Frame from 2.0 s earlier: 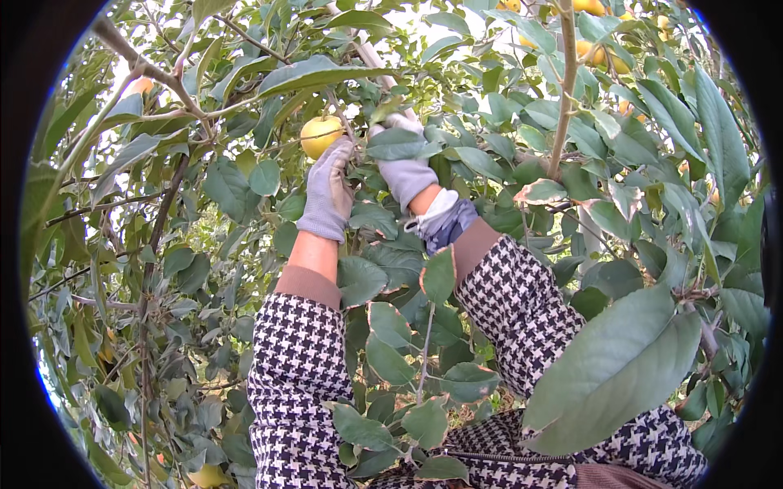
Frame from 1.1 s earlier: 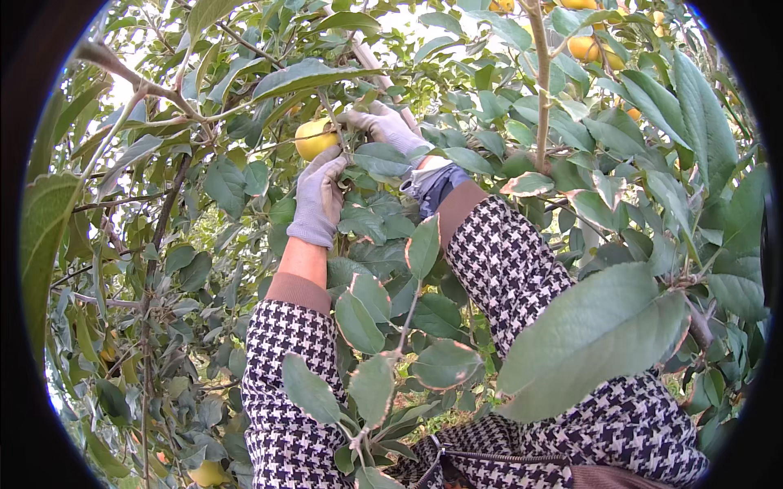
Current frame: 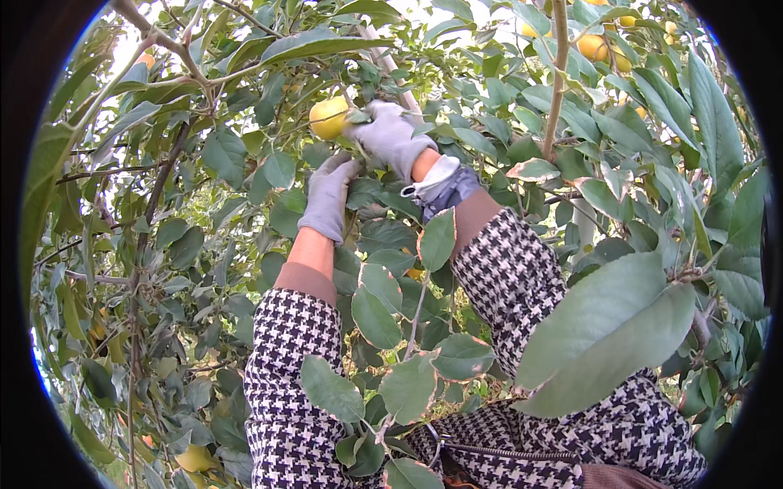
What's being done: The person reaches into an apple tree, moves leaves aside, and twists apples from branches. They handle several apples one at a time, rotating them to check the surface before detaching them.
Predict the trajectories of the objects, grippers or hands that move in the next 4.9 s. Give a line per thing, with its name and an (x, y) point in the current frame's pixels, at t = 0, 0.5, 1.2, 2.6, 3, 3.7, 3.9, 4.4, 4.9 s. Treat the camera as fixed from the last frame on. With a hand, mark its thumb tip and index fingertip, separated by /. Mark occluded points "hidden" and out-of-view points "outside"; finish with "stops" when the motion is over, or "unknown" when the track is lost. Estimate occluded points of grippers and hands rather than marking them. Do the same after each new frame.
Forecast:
apple branch with broad green leaves: (365, 189) (365, 196) (355, 218) (377, 256) (347, 289) (369, 287) (365, 286) (376, 297) (369, 276)
left hand: (357, 164)/(354, 155) (366, 171)/(366, 158) (341, 175)/(342, 182) (350, 304)/(353, 294) (332, 317)/(322, 312) (349, 314)/(342, 298) (347, 310)/(341, 295) (357, 311)/(346, 300) (344, 289)/(334, 286)
right hand: (355, 126)/(366, 121) (360, 143)/(356, 141) (384, 212)/(377, 208) (426, 424)/(410, 417) (441, 372)/(435, 358) unknown

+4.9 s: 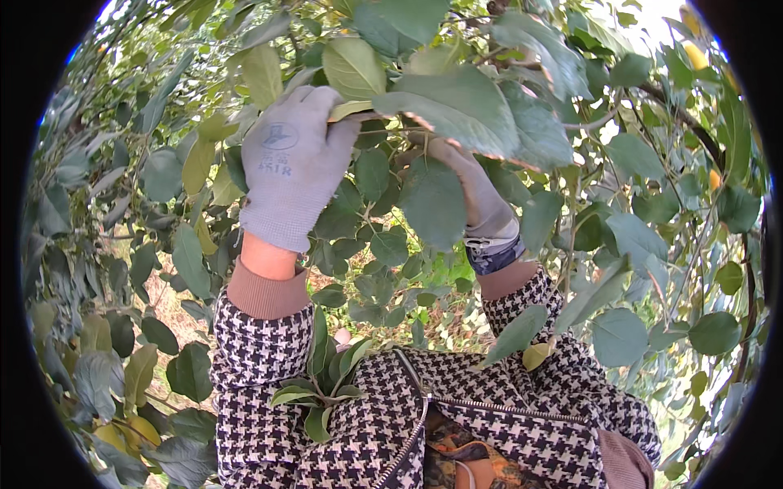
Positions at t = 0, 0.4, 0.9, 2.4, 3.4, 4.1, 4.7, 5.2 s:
apple branch with broad green leaves: (385, 112) (385, 102) (396, 109) (398, 108) (370, 116) (383, 131) (379, 128) (374, 121)
left hand: (350, 118)/(336, 110) (356, 113)/(339, 104) (361, 123)/(347, 112) (358, 132)/(342, 118) (326, 140)/(322, 119) (342, 158)/(336, 128) (337, 154)/(333, 128) (329, 148)/(325, 124)
right hand: (427, 154)/(410, 143) (422, 138)/(424, 124) (428, 149)/(430, 146) (440, 146)/(440, 138) (433, 181)/(430, 174) (424, 185)/(421, 179) (425, 195)/(419, 188) (414, 217)/(412, 216)

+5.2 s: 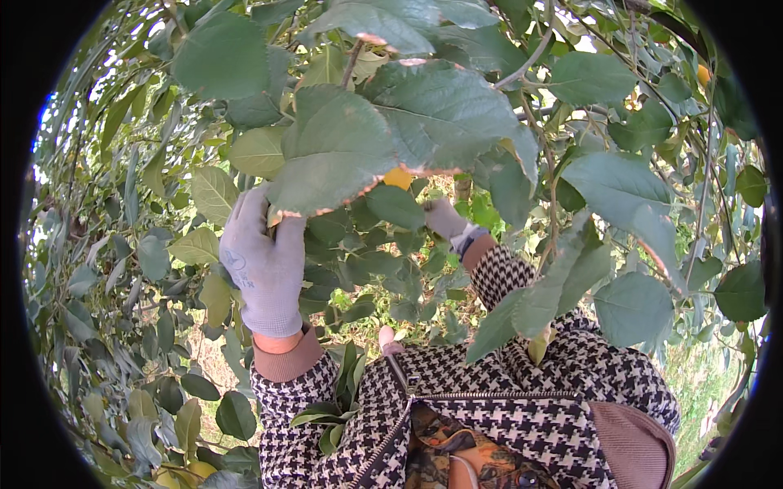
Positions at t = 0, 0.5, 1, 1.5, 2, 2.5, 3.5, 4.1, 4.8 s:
apple branch with broad green leaves: (318, 171) (318, 167) (325, 153) (322, 151) (328, 155) (316, 162) (327, 162) (328, 155) (340, 168)
left hand: (291, 209)/(280, 190) (289, 208)/(275, 188) (295, 192)/(281, 183) (296, 195)/(277, 184) (303, 192)/(285, 183) (300, 187)/(281, 180) (304, 193)/(286, 186) (299, 193)/(285, 183) (321, 209)/(301, 186)
right hand: (415, 214)/(413, 213) (418, 189)/(419, 177) (360, 156)/(364, 149) (338, 229)/(340, 213) (395, 151)/(400, 143) (397, 156)/(397, 148) (425, 151)/(420, 135) (419, 183)/(418, 178) (385, 207)/(381, 175)

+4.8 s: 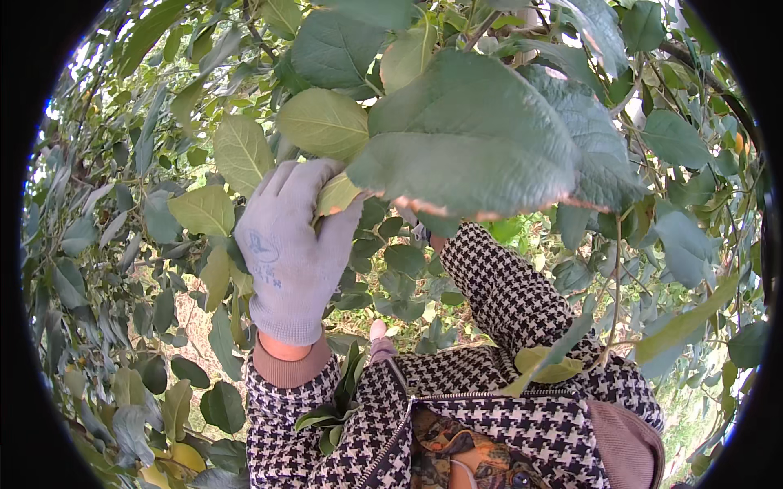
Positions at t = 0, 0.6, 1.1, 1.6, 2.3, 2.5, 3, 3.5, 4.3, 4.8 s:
apple branch with broad green leaves: (379, 159) (355, 164) (349, 154) (341, 150) (370, 146) (384, 170) (490, 38) stops
left hand: (351, 198)/(335, 171) (327, 197)/(317, 169) (318, 196)/(307, 174) (317, 193)/(304, 173) (330, 211)/(320, 190) (351, 227)/(337, 225) (321, 340)/(302, 310) (168, 216)/(151, 193) (259, 178)/(249, 167) (314, 148)/(315, 142)
right hand: (400, 202)/(402, 169) (404, 229)/(398, 200) (452, 196)/(443, 188) (446, 198)/(437, 201) (425, 228)/(418, 217) (415, 251)/(408, 242) (407, 263)/(401, 254) (396, 278)/(390, 269) (421, 269)/(417, 261) (457, 241)/(458, 230)

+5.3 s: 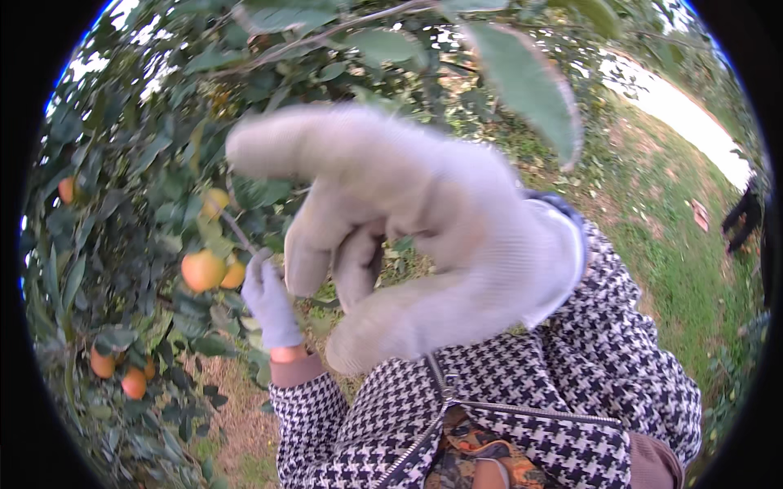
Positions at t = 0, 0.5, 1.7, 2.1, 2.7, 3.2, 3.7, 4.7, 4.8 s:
thin twig with pale leaves at its tip: (248, 242) hidden (284, 171) (276, 169) (271, 179) (286, 170) (295, 162) (283, 174) (282, 176)
small bunch of apple leaves: hidden hidden (186, 152) (173, 154) (149, 126) (274, 376) hidden hidden hidden
left hand: (264, 267)/(264, 254) (279, 277)/(282, 268) (229, 177)/(218, 163) (203, 163)/(203, 162) (167, 129)/(165, 130) (146, 251)/(142, 217) (212, 174)/(208, 176) (175, 188)/(183, 193) (184, 185)/(186, 190)
right hand: (340, 308)/(280, 221) (155, 208)/(129, 139) (289, 188)/(283, 191) (284, 187)/(282, 191) (283, 197)/(280, 201) (301, 188)/(296, 194) (307, 182)/(302, 187) (299, 195)/(294, 201) (297, 197)/(292, 202)

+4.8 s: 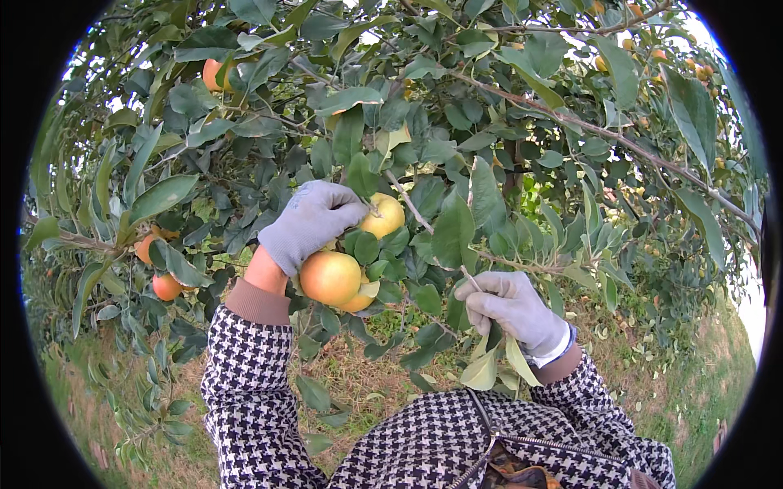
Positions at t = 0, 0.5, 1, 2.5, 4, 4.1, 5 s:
thin twig with pale leaves at its tip: (465, 270) (461, 276) (463, 275) (473, 273) (477, 267) (478, 268) (473, 287)
small green apple leaf: hidden hidden hidden (365, 246) (372, 205) (371, 214) hidden
left hand: (364, 211)/(357, 215) (355, 184)/(352, 180) (349, 153)/(341, 147) (330, 237)/(325, 216) (363, 227)/(361, 215) (361, 232)/(359, 224) (425, 324)/(422, 305)
right hand: (471, 299)/(459, 298) (469, 302)/(455, 304) (469, 302)/(457, 303) (473, 301)/(462, 298) (480, 298)/(470, 298) (481, 298)/(471, 297) (427, 294)/(438, 249)

